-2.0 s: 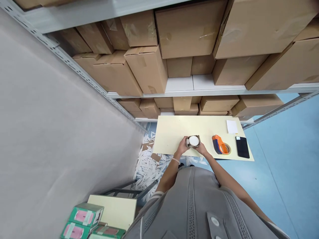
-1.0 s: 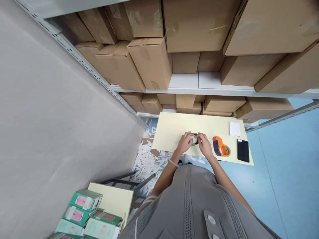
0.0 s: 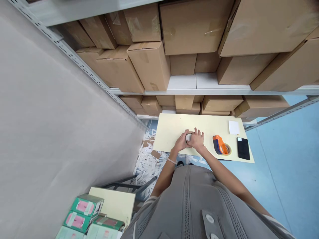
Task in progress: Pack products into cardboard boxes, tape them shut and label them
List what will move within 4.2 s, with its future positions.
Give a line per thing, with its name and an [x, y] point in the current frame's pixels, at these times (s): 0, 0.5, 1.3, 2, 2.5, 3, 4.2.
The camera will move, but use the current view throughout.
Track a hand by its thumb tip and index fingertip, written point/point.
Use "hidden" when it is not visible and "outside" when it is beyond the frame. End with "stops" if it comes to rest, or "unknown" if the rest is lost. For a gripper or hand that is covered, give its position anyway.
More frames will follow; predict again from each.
white tumbler with strap: [189, 137] [194, 133] [208, 131] [201, 122] [199, 127] [196, 121] [194, 121]
small green and white product box: [189, 141] [189, 139] [193, 139] [197, 147] stops
left hand: [193, 150]/[189, 131] [193, 148]/[188, 130] [194, 141]/[190, 130] [196, 119]/[194, 109] [197, 132]/[193, 111] [199, 124]/[180, 107] [183, 115]/[192, 114]
right hand: [188, 141]/[190, 134] [194, 134]/[197, 127] [223, 133]/[220, 132] [212, 130]/[200, 133] [196, 144]/[201, 151] [204, 139]/[207, 127] [218, 133]/[196, 136]

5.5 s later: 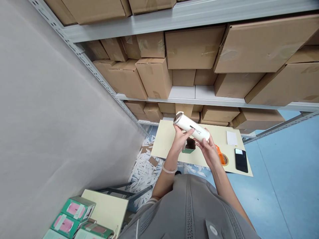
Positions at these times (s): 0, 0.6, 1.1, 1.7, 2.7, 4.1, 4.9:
white tumbler with strap: [192, 127] [200, 129] [199, 132] [206, 138] [204, 141] [194, 139] [187, 143]
left hand: [194, 128]/[182, 121] [201, 136]/[194, 120] [204, 139]/[196, 123] [207, 147]/[204, 129] [206, 144]/[205, 132] [190, 152]/[188, 137] [190, 153]/[187, 137]
right hand: [203, 139]/[205, 129] [201, 138]/[196, 144] [195, 140]/[195, 149] [202, 139]/[198, 141] [201, 146]/[206, 133] [194, 142]/[200, 134] [189, 148]/[189, 142]

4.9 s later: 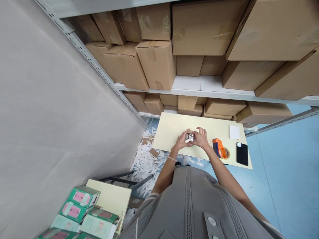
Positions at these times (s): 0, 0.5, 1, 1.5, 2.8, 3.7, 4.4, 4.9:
left hand: [194, 147]/[190, 131] [195, 146]/[190, 130] [191, 140]/[191, 132] [191, 140]/[188, 137] [195, 148]/[192, 132] [191, 139]/[192, 132] [194, 143]/[194, 136] [194, 143]/[194, 131]
right hand: [192, 142]/[192, 136] [194, 139]/[195, 132] [194, 139]/[194, 132] [194, 139]/[194, 132] [200, 138]/[200, 132] [195, 141]/[195, 134] stops

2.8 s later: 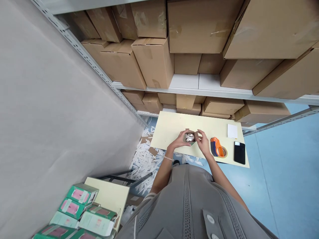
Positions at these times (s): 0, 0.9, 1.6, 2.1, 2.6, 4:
left hand: [191, 147]/[189, 131] [188, 138]/[189, 131] [191, 142]/[191, 135] [191, 142]/[191, 130] [190, 141]/[190, 130] [192, 139]/[190, 131]
right hand: [197, 137]/[197, 131] [192, 139]/[192, 132] [192, 141]/[191, 133] [192, 142]/[190, 133] [192, 141]/[191, 133] [195, 145]/[194, 143]

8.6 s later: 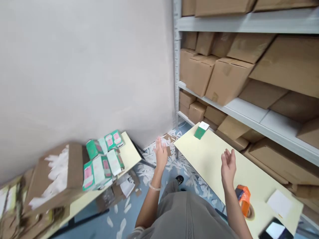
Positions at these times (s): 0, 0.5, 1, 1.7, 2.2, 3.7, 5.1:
flattened cardboard box with white labels: [10, 202] [10, 202] [10, 202] [10, 202] [10, 202] [10, 202] [15, 218]
left hand: [164, 144]/[160, 138] [118, 224]/[110, 216] outside unknown
right hand: [223, 156]/[233, 150] [187, 167]/[190, 154] [136, 190]/[143, 169] [105, 219]/[117, 191] [176, 187]/[182, 170] [79, 222]/[90, 197] outside

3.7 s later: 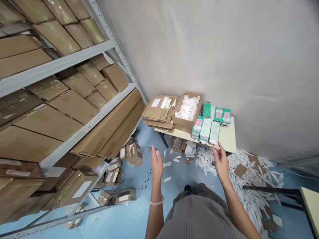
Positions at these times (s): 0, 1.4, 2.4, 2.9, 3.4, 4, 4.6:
flattened cardboard box with white labels: [159, 107] [160, 111] [156, 109] [159, 110] [159, 109] [176, 93] [222, 136]
left hand: [157, 151]/[152, 145] [142, 112]/[142, 113] [140, 109]/[143, 111] unknown
right hand: [215, 151]/[219, 143] [157, 112]/[161, 111] [153, 109]/[157, 107] [157, 111]/[160, 110] [156, 112]/[159, 110] [170, 98]/[172, 93] [209, 152]/[224, 154]

